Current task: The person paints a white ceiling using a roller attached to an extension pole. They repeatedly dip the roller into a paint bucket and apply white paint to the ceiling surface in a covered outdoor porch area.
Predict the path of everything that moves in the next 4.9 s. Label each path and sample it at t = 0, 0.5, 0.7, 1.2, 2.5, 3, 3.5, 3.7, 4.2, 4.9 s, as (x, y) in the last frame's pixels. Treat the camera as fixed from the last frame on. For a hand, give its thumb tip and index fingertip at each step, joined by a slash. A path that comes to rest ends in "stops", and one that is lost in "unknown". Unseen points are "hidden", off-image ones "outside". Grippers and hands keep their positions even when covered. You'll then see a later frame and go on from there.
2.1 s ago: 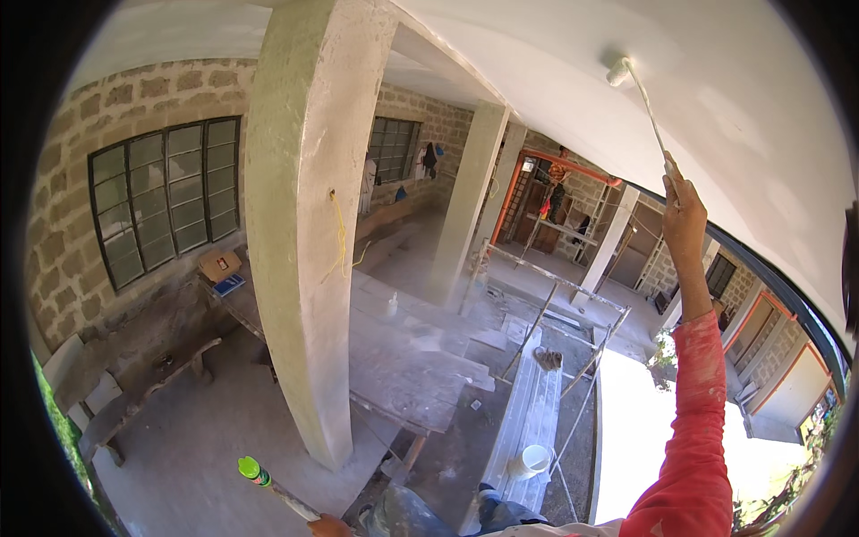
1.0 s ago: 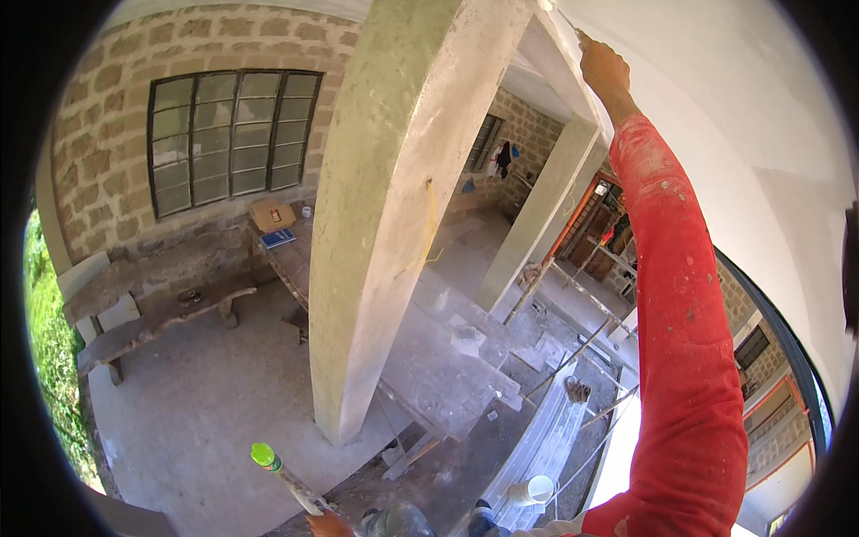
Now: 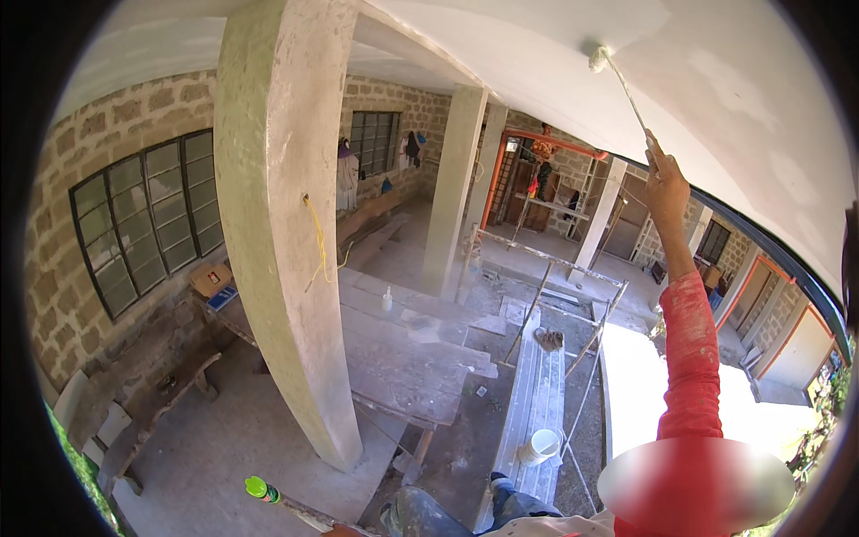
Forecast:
small long-handled paint roller: (628, 94) (564, 57) (545, 87) (551, 368) (608, 458) (578, 453) (556, 441) (550, 443) (546, 444) (545, 454)
left hand: (331, 520)/(326, 527) (334, 522)/(330, 528) (334, 523)/(331, 529) (330, 523)/(328, 528) outside outside outside outside outside outside
right hand: (648, 156)/(649, 133) (597, 111)/(593, 87) (571, 152)/(572, 126) (539, 404)/(536, 396) (599, 479)/(598, 479) (582, 467)/(584, 466) (567, 445)/(569, 447) (557, 443)/(559, 443) stops

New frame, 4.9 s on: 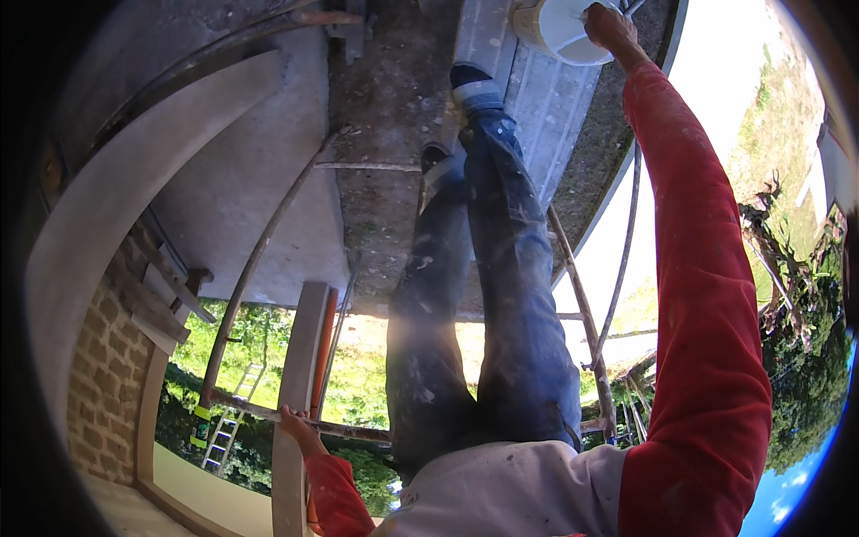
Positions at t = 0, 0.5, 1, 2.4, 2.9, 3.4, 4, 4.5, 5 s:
small long-handled paint roller: (577, 38) (579, 40) (581, 36) (593, 29) (628, 57) (664, 263) hidden hidden hidden
left hand: (282, 403)/(287, 412) (283, 404)/(287, 412) (283, 403)/(289, 413) (291, 410)/(295, 418) (294, 394)/(300, 397) (293, 376)/(292, 375) (284, 372)/(283, 372) (298, 369)/(296, 369) (295, 366)/(293, 368)
right hand: (599, 24)/(600, 22) (599, 21)/(600, 19) (600, 21)/(605, 18) (628, 37)/(626, 30) (654, 97)/(658, 91) (572, 351)/(590, 308) unknown

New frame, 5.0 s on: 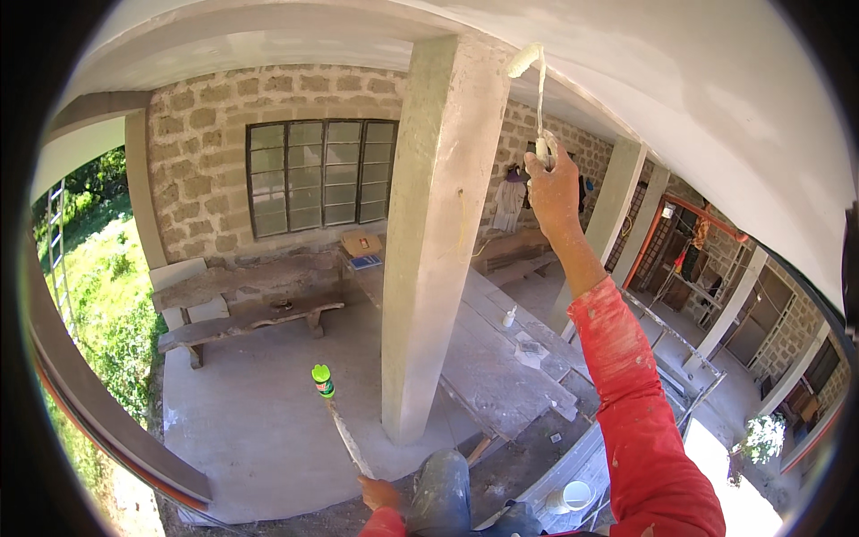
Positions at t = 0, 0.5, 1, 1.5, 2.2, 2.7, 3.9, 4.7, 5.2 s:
small long-handled paint roller: (541, 101) (545, 104) (554, 86) (504, 41) (492, 41) (643, 89) (452, 32) (531, 54) (677, 107)
right hand: (530, 161)/(543, 138) (554, 166)/(565, 142) (565, 157)/(574, 127) (512, 86)/(517, 58) (504, 78)/(511, 57) (656, 184)/(666, 146) (461, 60)/(467, 49) (545, 106)/(553, 82) (678, 213)/(690, 176)

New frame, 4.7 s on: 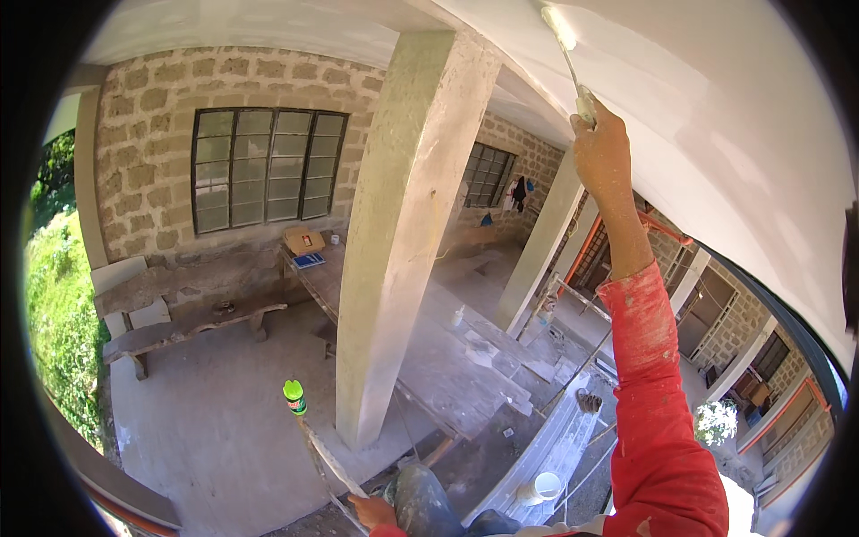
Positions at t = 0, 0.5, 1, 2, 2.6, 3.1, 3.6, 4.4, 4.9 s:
small long-handled paint roller: (570, 67) (703, 149) (664, 122) (466, 28) (530, 57) (657, 129) (701, 156) (515, 46) (471, 32)
right hand: (578, 120)/(583, 97) (693, 236)/(702, 205) (666, 194)/(670, 163) (468, 54)/(474, 44) (537, 94)/(540, 75) (659, 189)/(666, 165) (695, 230)/(705, 203) (524, 82)/(527, 67) (477, 56)/(483, 49)

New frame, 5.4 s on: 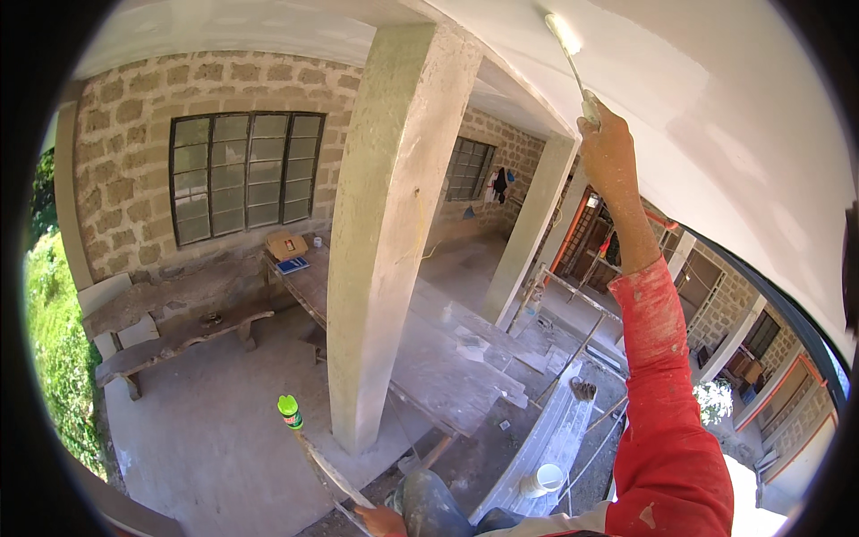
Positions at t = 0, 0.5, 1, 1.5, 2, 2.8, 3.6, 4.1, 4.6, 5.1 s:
small long-handled paint roller: (576, 74) (706, 154) (665, 113) (494, 31) (421, 11) (626, 104) (644, 110) (512, 34) (426, 14) (419, 16)
right hand: (585, 124)/(591, 101) (707, 234)/(715, 203) (670, 194)/(669, 166) (502, 67)/(508, 58) (429, 37)/(437, 35) (596, 163)/(607, 144) (630, 176)/(628, 147) (512, 78)/(508, 76) (427, 39)/(426, 45) (414, 40)/(414, 44)

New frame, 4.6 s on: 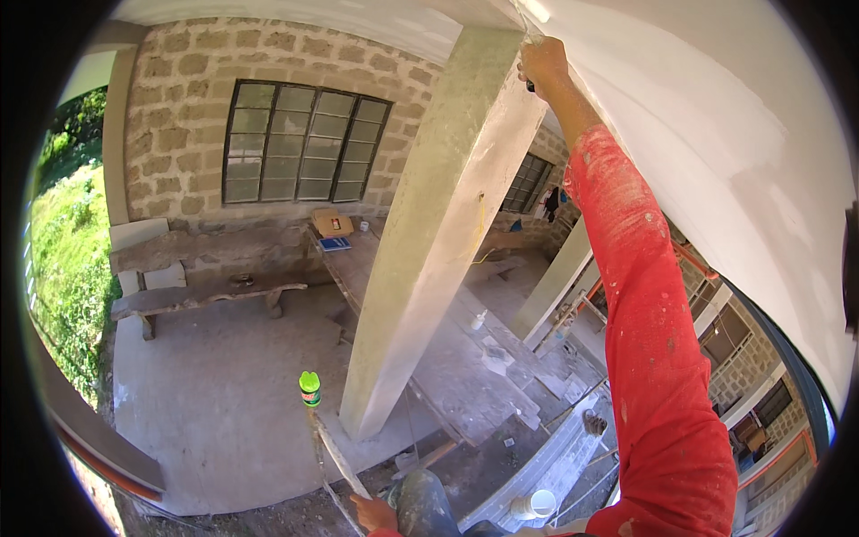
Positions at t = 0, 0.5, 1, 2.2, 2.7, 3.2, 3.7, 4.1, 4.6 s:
small long-handled paint roller: (525, 23) (516, 23) (581, 46) (755, 184) (704, 123) (569, 27) (518, 19) (570, 43) (711, 130)
left hand: (371, 500)/(358, 498) (372, 500)/(356, 496) (373, 497)/(354, 494) (354, 489)/(344, 480) (357, 494)/(348, 485) (369, 497)/(360, 493) (376, 499)/(361, 497) (377, 495)/(360, 492) (362, 490)/(353, 483)
right hand: (523, 48)/(521, 53) (509, 46)/(507, 51) (573, 80)/(568, 86) (743, 258)/(742, 223) (695, 186)/(686, 165) (566, 70)/(561, 77) (512, 43)/(514, 51) (568, 76)/(564, 81) (704, 192)/(701, 167)

